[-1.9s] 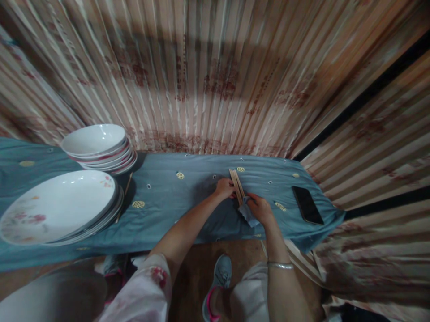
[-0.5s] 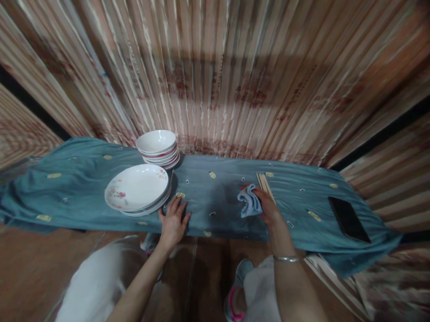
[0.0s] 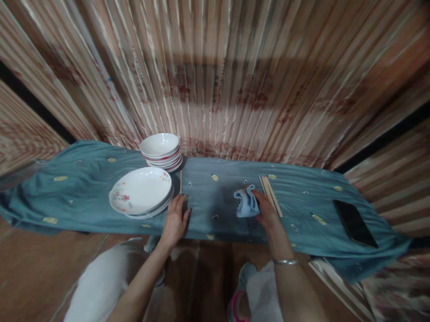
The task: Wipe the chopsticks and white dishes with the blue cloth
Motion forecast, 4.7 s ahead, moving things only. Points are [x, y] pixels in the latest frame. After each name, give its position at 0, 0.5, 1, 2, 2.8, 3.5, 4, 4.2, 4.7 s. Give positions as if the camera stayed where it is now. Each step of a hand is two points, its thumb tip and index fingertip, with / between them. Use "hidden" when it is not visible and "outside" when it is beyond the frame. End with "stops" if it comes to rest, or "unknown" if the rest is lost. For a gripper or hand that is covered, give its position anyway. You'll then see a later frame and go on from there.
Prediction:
light blue cloth: [247, 202] [233, 195] [221, 188] [205, 189] [224, 183] [218, 184] [206, 192] [205, 193] [212, 190]
wooden chopstick: [181, 188] [183, 184] [199, 185] [216, 177] [216, 194] [212, 196] [213, 186] [213, 186] [218, 187]
left hand: [189, 208]/[187, 196] [190, 197]/[191, 186] [192, 197]/[195, 190] [201, 197]/[205, 196] [206, 204]/[206, 208] [204, 205]/[201, 208] [204, 200]/[201, 208] stops

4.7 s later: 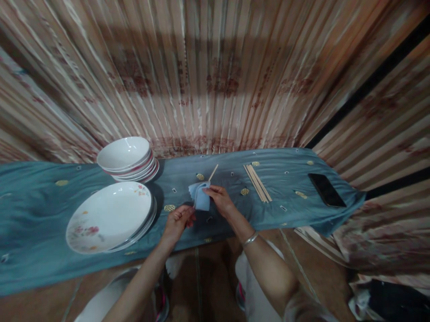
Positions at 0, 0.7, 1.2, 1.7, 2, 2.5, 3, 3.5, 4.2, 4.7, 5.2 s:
light blue cloth: [200, 195] [217, 183] [216, 184] [216, 184] [218, 183] [209, 188] [199, 198] [201, 197] [216, 186] [219, 184] [205, 194]
wooden chopstick: [205, 188] [206, 196] [205, 196] [204, 197] [207, 195] [207, 193] [205, 188] [206, 189] [210, 192] [210, 194] [208, 190]
right hand: [202, 189]/[201, 191] [222, 176]/[222, 178] [220, 177]/[221, 180] [220, 178]/[220, 181] [223, 177]/[222, 178] [214, 183]/[214, 184] [202, 193]/[202, 194] [204, 191]/[203, 189] [222, 178]/[221, 177] [225, 176]/[224, 176] [210, 186]/[208, 186]

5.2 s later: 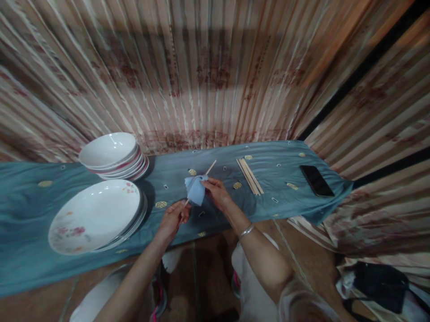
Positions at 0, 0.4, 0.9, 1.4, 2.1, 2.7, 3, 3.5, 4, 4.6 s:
light blue cloth: [196, 190] [198, 188] [210, 179] [210, 179] [195, 189] [202, 185] [210, 180] [215, 177] [201, 188] [190, 197]
right hand: [200, 181]/[198, 181] [203, 179]/[202, 179] [216, 171]/[216, 171] [216, 171]/[216, 171] [200, 181]/[199, 182] [206, 177]/[205, 177] [215, 171]/[216, 171] [221, 169]/[221, 169] [205, 178]/[204, 180] [192, 189]/[191, 189]

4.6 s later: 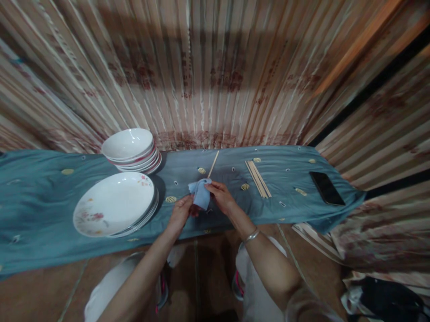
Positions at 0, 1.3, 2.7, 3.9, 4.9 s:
light blue cloth: [201, 193] [196, 233] [204, 216] [209, 224] [209, 224]
wooden chopstick: [208, 179] [186, 197] [202, 195] [206, 201] [205, 201]
left hand: [197, 197]/[196, 204] [188, 196]/[189, 197] [206, 194]/[203, 196] [206, 189]/[204, 192] [205, 189]/[203, 191]
right hand: [203, 185]/[201, 186] [191, 223]/[191, 224] [203, 206]/[201, 206] [206, 212]/[204, 216] [206, 212]/[204, 215]

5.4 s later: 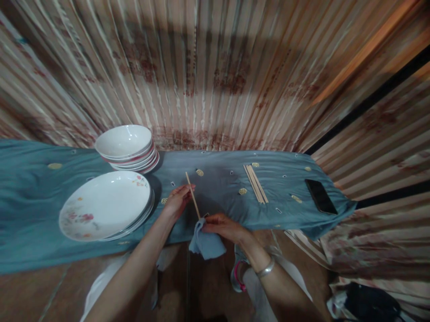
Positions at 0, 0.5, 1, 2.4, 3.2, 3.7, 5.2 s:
light blue cloth: [206, 241] [209, 238] [209, 228] [224, 197] [247, 187] [272, 185] [273, 189]
wooden chopstick: [194, 200] [200, 204] [208, 215] [227, 191] [234, 202] [233, 199] [249, 185]
left hand: [194, 185]/[193, 187] [201, 191]/[199, 193] [210, 199]/[206, 203] [220, 217]/[215, 217] [222, 223]/[219, 224] [223, 224]/[221, 224] [257, 199]/[253, 195]
right hand: [201, 229]/[200, 234] [204, 228]/[204, 230] [206, 216]/[203, 218] [228, 189]/[226, 190] [255, 179]/[251, 180] [280, 177]/[278, 180] [283, 181]/[279, 182]

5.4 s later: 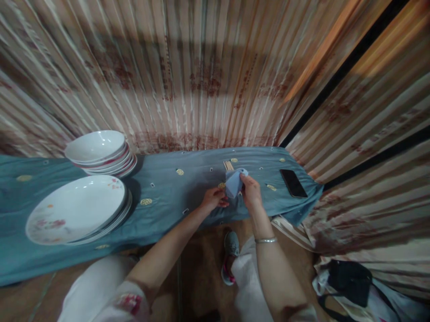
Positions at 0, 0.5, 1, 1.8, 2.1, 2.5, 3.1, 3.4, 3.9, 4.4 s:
light blue cloth: [234, 183] [203, 193] [182, 195] [162, 206] [156, 210] [131, 223] [117, 232] [114, 234] [138, 234] [209, 189]
white floral plate: [76, 208] [76, 208] [76, 208] [76, 208] [76, 208] [76, 208] [78, 213] [70, 214] [80, 211] [167, 195]
left hand: [226, 194]/[225, 191] [196, 205]/[194, 202] [175, 210]/[175, 206] [152, 209]/[151, 211] [128, 220]/[129, 208] unknown
right hand: [239, 174]/[238, 176] [208, 184]/[207, 186] [189, 188]/[192, 188] [169, 190]/[165, 197] [157, 201]/[159, 202] [130, 211]/[132, 200] [116, 220]/[118, 199] [112, 222]/[116, 199] [136, 222]/[138, 198] [211, 182]/[211, 183]

